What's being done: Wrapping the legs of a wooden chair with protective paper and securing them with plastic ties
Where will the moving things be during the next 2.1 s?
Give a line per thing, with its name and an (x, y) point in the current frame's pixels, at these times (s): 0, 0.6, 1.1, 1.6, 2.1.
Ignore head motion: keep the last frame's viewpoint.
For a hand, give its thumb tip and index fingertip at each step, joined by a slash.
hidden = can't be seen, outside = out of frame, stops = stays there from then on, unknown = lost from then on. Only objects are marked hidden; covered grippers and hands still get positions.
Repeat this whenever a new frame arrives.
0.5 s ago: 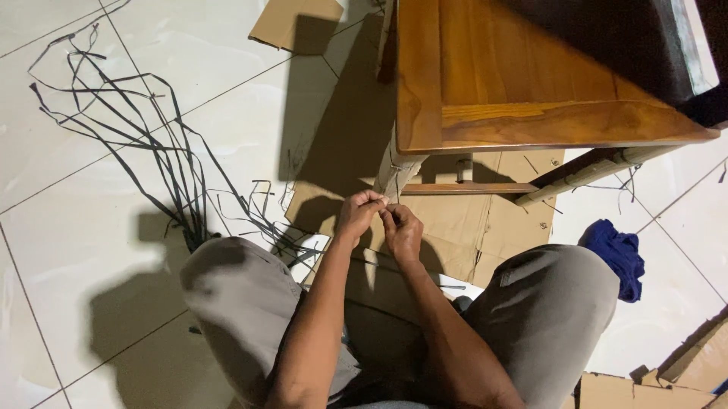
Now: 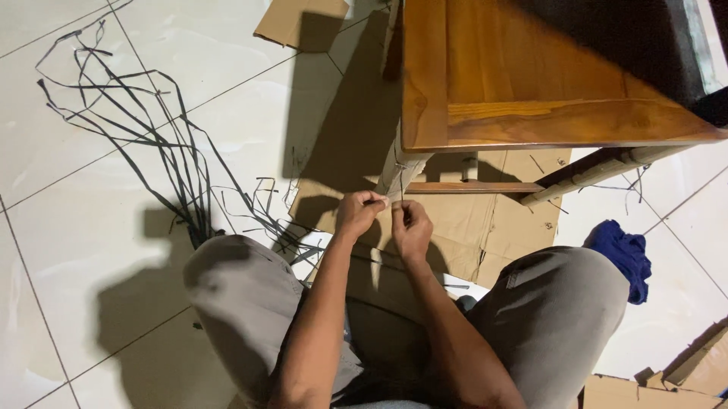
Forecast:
right hand: (395, 207)/(394, 209) (389, 193)/(389, 199) (394, 191)/(389, 198) (388, 199)/(387, 194) (387, 202)/(387, 196)

